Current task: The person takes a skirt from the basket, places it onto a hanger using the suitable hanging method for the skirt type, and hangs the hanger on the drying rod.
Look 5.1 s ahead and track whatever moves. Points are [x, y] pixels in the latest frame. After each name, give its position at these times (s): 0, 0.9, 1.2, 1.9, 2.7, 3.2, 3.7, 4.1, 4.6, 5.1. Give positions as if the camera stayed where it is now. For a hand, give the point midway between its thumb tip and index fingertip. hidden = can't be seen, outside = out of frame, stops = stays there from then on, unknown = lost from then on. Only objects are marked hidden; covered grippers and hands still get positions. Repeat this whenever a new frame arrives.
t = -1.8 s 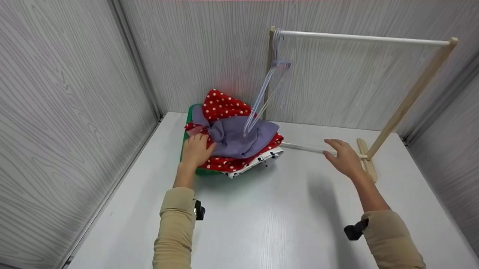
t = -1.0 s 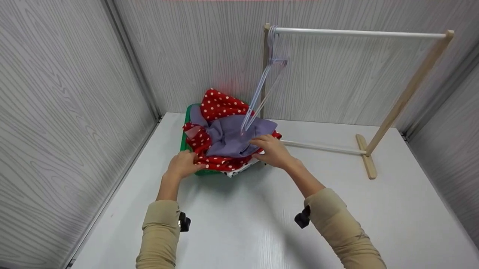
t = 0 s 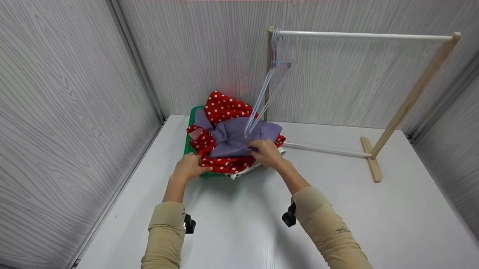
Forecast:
purple skirt: [239, 137] [246, 139] [252, 139] [273, 141] [295, 154] [314, 178] stops
left hand: [203, 165] [203, 164] [204, 164] [203, 163] [203, 164] [204, 161] [261, 163] [295, 193] [304, 191] [299, 190]
right hand: [247, 146] [272, 149] [288, 140] [329, 132] [364, 131] [357, 144] [354, 157] [349, 169] [339, 177] [348, 171]

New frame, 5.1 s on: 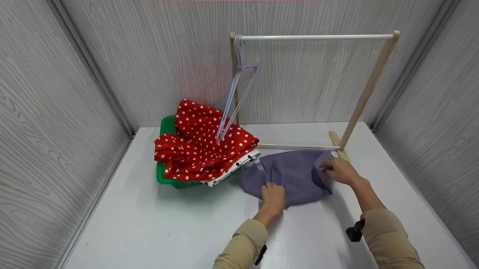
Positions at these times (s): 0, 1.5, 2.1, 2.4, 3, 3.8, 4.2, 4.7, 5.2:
purple skirt: [290, 175] [309, 165] [297, 179] [296, 181] [295, 180] [300, 173] [311, 165] [324, 133] [315, 160]
left hand: [277, 189] [275, 163] [290, 149] [282, 157] [276, 153] [267, 154] [261, 164] [257, 126] [256, 145]
right hand: [320, 165] [355, 135] [302, 148] [296, 155] [313, 157] [346, 136] [355, 114] [380, 78] [363, 136]

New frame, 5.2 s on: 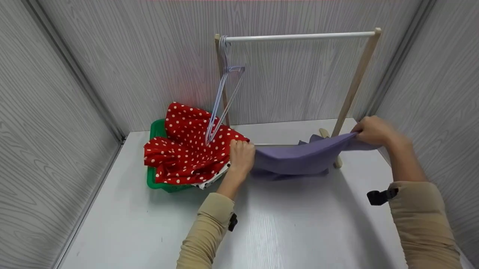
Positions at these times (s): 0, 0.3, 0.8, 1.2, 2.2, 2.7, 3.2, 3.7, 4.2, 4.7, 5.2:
purple skirt: [305, 158] [306, 174] [303, 175] [298, 175] [291, 172] [291, 172] [299, 169] [297, 170] [306, 167] [307, 167] [310, 167]
left hand: [247, 145] [257, 176] [259, 185] [251, 187] [249, 191] [250, 190] [253, 189] [250, 186] [260, 176] [260, 165] [261, 152]
right hand: [350, 132] [343, 163] [330, 189] [321, 182] [327, 168] unknown

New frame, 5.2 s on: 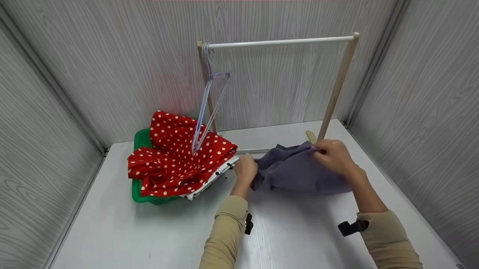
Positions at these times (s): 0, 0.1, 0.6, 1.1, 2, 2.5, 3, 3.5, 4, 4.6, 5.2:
purple skirt: [299, 170] [297, 174] [290, 169] [292, 179] [290, 167] [297, 165] [319, 153] [298, 165] [295, 184] [296, 188] [292, 183]
left hand: [250, 158] [252, 149] [250, 143] [245, 171] [254, 183] [249, 168] [250, 143] [273, 120] [242, 152] [244, 170] [257, 207]
right hand: [311, 150] [310, 163] [274, 193] [257, 210] [285, 177] [303, 136] [344, 125] [304, 180] [270, 199] [271, 223] [271, 207]

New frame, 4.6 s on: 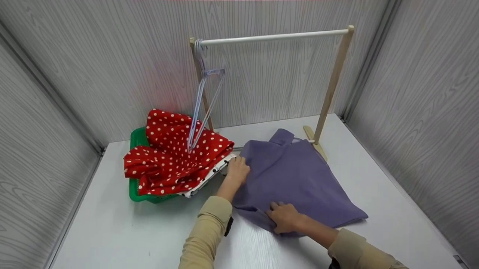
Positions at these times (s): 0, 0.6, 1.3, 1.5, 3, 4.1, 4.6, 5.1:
purple skirt: [293, 183] [288, 178] [284, 175] [283, 174] [285, 170] [292, 170] stops
left hand: [241, 167] [255, 203] [242, 195] [239, 194] [248, 196] [247, 167] [253, 174] [248, 169]
right hand: [269, 218] [268, 203] [289, 192] [298, 188] [311, 181] [278, 191] stops

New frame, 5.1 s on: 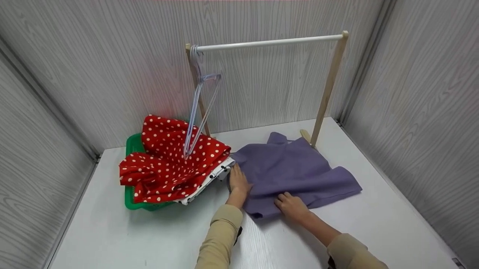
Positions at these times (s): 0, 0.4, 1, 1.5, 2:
light blue plastic hanger: [202, 102] [202, 102] [202, 102] [206, 98] [214, 99]
left hand: [245, 174] [247, 172] [200, 119] [188, 119] [204, 112]

